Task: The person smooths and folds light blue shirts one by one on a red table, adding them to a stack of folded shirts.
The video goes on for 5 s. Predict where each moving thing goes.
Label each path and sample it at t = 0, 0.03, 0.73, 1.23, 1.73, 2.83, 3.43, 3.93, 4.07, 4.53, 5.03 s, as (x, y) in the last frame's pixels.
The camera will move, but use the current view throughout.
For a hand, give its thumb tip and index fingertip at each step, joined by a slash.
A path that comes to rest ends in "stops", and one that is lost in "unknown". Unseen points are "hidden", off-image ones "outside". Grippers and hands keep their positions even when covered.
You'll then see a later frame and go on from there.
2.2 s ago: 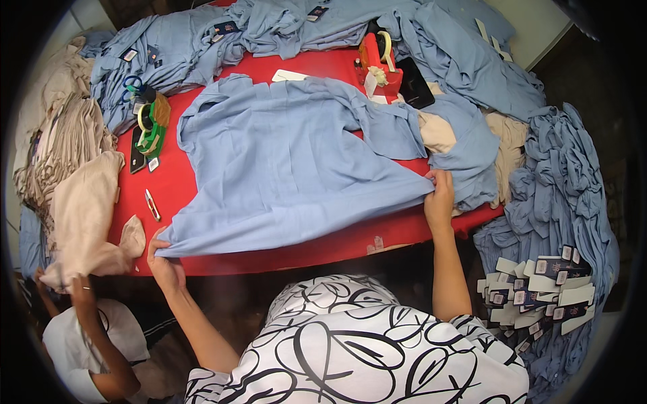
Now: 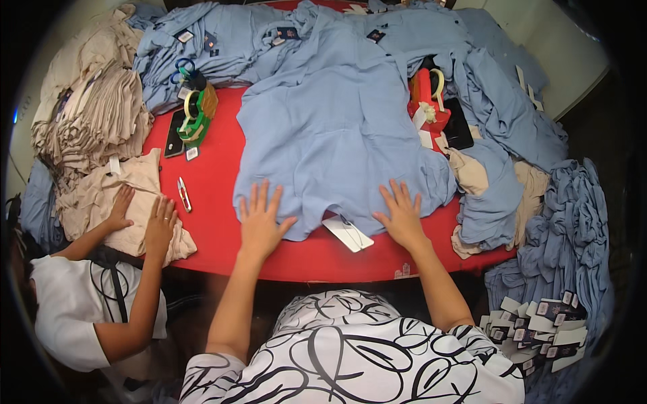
light blue collared shirt: (334, 146) (332, 149) (329, 161) (329, 161) (346, 211) (327, 188) (312, 210) (338, 161) (328, 166) stops
left hand: (285, 215)/(276, 188) (283, 220)/(275, 192) (343, 222)/(334, 195) (270, 223)/(257, 197) (208, 244)/(205, 251) (254, 257)/(243, 254) (121, 134)/(124, 137) (338, 169)/(333, 168) (367, 186)/(356, 185) (361, 185)/(351, 186) (359, 178)/(353, 183)
right hand: (378, 212)/(385, 186) (378, 217)/(384, 191) (347, 228)/(356, 193) (393, 217)/(398, 195) (487, 193)/(481, 196) (461, 167)/(465, 168) (467, 108)/(461, 103) (395, 204)/(397, 202) (378, 206)/(386, 203) (377, 186)/(371, 191) (378, 181)/(372, 182)

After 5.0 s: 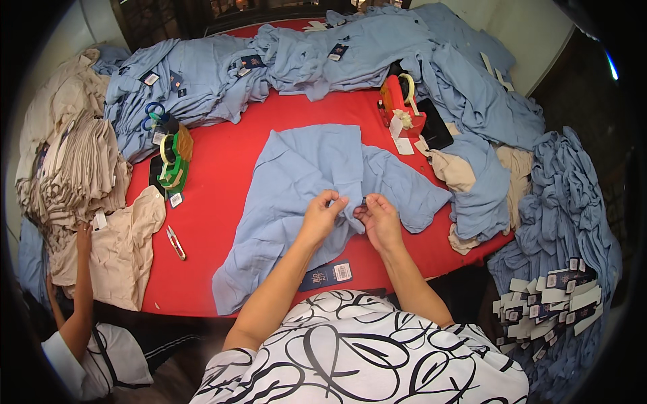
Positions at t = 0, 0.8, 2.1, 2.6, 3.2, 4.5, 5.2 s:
light blue collared shirt: (313, 192) (309, 191) outside (340, 43) (336, 48) stops
light blue collarless buttoned shirt: hidden hidden hidden hidden hidden (244, 304) (422, 281)
left hand: (349, 199)/(344, 204) (334, 195)/(344, 198) outside (279, 77)/(279, 74) (216, 88)/(210, 80) unknown
right hand: (368, 198)/(363, 200) (354, 221)/(343, 205) outside (441, 63)/(438, 60) (397, 93)/(391, 92) (318, 374)/(284, 359) (531, 240)/(523, 235)

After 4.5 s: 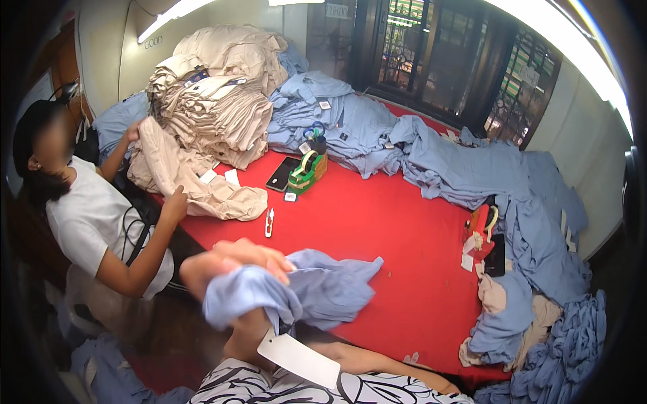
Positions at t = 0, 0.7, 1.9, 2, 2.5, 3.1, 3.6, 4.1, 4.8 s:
light blue collarless buttoned shirt: (298, 291) (422, 363) (372, 297) (372, 297) (372, 297) (372, 297) (372, 297) (376, 297) (361, 293)
left hand: (249, 305)/(220, 258) (294, 385)/(296, 377) (249, 122)/(213, 117) (273, 156)/(248, 140) (364, 248)/(366, 230) (395, 250)/(399, 239) (390, 287)/(397, 266) (378, 220)/(375, 211) (314, 238)/(313, 234)
right hand: (313, 366)/(298, 341) (518, 347)/(515, 344) (413, 284)/(427, 269) (418, 283)/(430, 269) (422, 266)/(426, 255) (407, 254)/(409, 249) (399, 251)/(403, 251) (437, 245)/(443, 243) (346, 234)/(363, 215)

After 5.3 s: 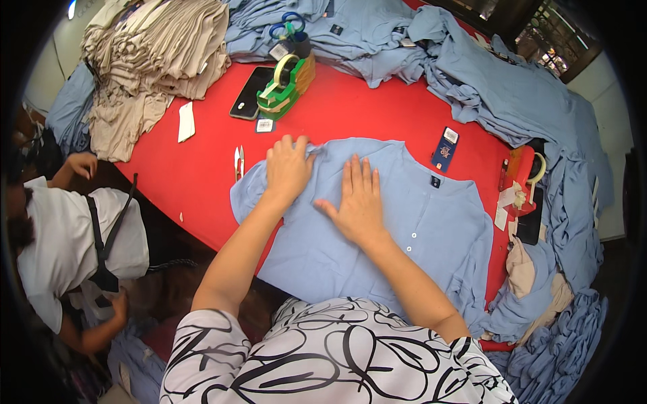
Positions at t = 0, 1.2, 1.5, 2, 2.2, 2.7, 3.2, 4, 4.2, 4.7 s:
light blue collarless buttoned shirt: (384, 232) (404, 248) (401, 244) (402, 246) (398, 242) (399, 248) (403, 251) (402, 254) (407, 255) (398, 240)
left hand: (308, 153)/(302, 139) (363, 184)/(371, 173) (355, 208)/(377, 193) (379, 290)/(385, 265) (313, 260)/(305, 228) (263, 254)/(262, 243) (269, 260)/(275, 258) (272, 264)/(272, 267) (363, 238)/(356, 222) (417, 231)/(426, 199)
right hand: (323, 199)/(353, 163) (456, 262)/(441, 245) (398, 283)/(407, 262) (407, 304)/(418, 278) (402, 274)/(402, 255) (334, 250)/(347, 214) (334, 257)/(332, 229) (378, 258)/(374, 246) (470, 284)/(478, 274) (493, 275)/(503, 264)

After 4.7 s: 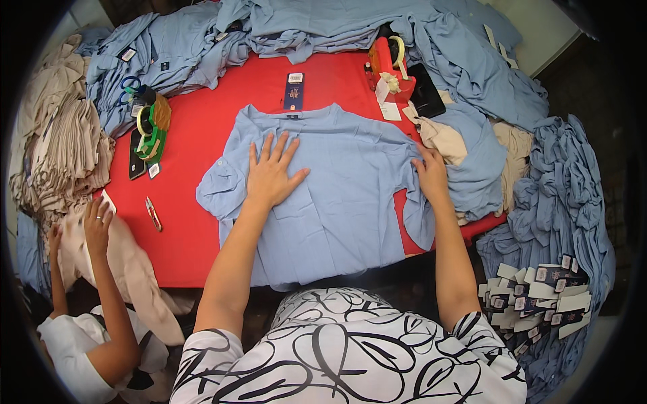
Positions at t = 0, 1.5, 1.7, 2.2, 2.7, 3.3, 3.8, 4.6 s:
light blue collarless buttoned shirt: (318, 192) (280, 192) (286, 195) (301, 200) (299, 192) (291, 197) (291, 206) (296, 195)
left hand: (306, 171)/(297, 140) (287, 229)/(281, 215) (296, 202)/(288, 187) (391, 185)/(376, 173) (399, 151)/(398, 140) (316, 216)/(317, 198) (332, 198)/(333, 178) (359, 183)/(364, 162)
right hand: (419, 162)/(421, 146) (305, 180)/(304, 163) (332, 194)/(331, 170) (399, 188)/(406, 178) (432, 183)/(434, 179) (352, 247)/(344, 238) (396, 185)/(395, 181) (396, 182)/(400, 175)

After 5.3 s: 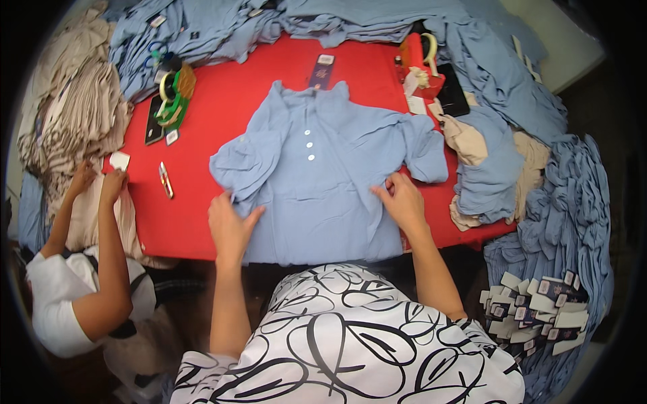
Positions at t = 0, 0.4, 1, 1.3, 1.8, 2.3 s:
light blue collarless buttoned shirt: (321, 177) (314, 166) (318, 158) (307, 160) (303, 159) (311, 156)
left hand: (245, 200)/(227, 190) (192, 82)/(197, 74) (255, 220)/(242, 195) (332, 250)/(333, 234) (226, 228)/(227, 225) (228, 212)/(222, 211)
right hand: (384, 180)/(393, 185) (426, 83)/(420, 80) (397, 206)/(394, 192) (373, 235)/(375, 230) (355, 114)/(357, 110) (346, 198)/(345, 184)

